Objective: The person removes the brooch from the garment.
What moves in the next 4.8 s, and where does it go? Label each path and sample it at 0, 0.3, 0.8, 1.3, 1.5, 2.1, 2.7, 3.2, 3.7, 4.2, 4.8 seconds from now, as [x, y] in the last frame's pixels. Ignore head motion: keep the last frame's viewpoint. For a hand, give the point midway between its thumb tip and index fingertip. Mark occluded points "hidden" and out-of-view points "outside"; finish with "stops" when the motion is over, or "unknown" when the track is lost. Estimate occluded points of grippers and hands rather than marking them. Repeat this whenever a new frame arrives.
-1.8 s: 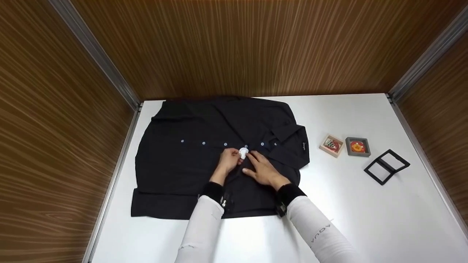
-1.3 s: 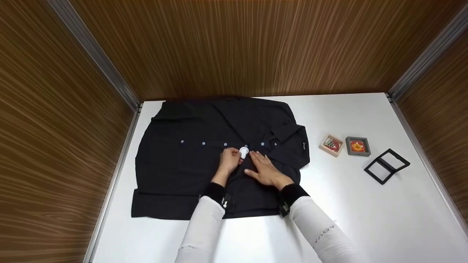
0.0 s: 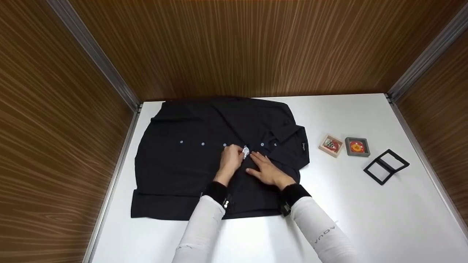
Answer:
right hand: [253, 160] [253, 161] [254, 162] [259, 159] [259, 158] [259, 150] stops

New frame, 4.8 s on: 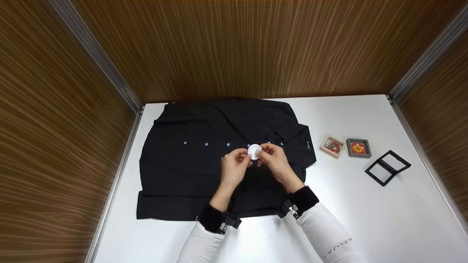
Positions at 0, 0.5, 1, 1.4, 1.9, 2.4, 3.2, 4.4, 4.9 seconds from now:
round purple and yellow brooch with white back: [254, 152] [254, 152] [256, 152] [258, 155] [260, 158] [262, 163] [296, 161] [380, 166] [381, 171]
left hand: [254, 152] [254, 152] [255, 152] [257, 154] [259, 157] [260, 160] [258, 173] unknown
right hand: [261, 150] [261, 151] [261, 150] [265, 152] [269, 152] [268, 157] [305, 156] [387, 166] [390, 170]

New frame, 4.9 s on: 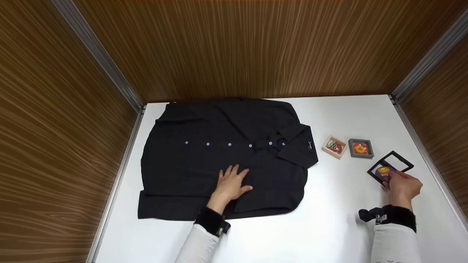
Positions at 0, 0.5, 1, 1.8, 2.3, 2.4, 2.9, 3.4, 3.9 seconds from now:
black hinged display case: [390, 168] [390, 168] [390, 168] [389, 168] [385, 169] [383, 170] [379, 169] stops

